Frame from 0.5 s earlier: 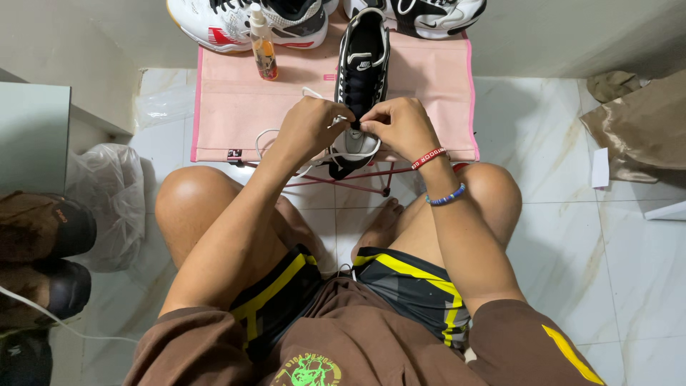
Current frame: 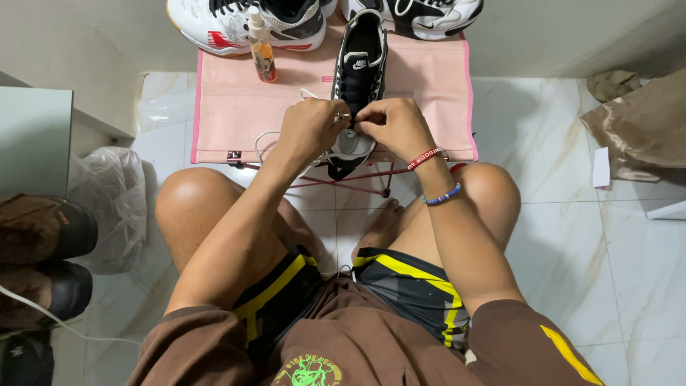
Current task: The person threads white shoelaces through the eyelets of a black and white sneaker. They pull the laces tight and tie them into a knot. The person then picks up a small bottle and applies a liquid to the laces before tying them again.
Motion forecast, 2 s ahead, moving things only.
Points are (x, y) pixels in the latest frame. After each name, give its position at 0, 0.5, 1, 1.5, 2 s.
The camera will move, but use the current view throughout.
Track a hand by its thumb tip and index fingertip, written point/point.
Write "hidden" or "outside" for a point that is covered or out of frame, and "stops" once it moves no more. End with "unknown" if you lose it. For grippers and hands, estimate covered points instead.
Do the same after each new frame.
white shoelace: (322, 150) (320, 148) (322, 126) (326, 136) (328, 139)
left hand: (341, 123)/(343, 115) (336, 117)/(336, 114) (313, 91)/(310, 92) (336, 81)/(336, 85) (342, 90)/(359, 80)
right hand: (362, 127)/(354, 120) (353, 121)/(350, 114) (359, 121)/(354, 120) (346, 104)/(348, 88) (353, 95)/(354, 91)

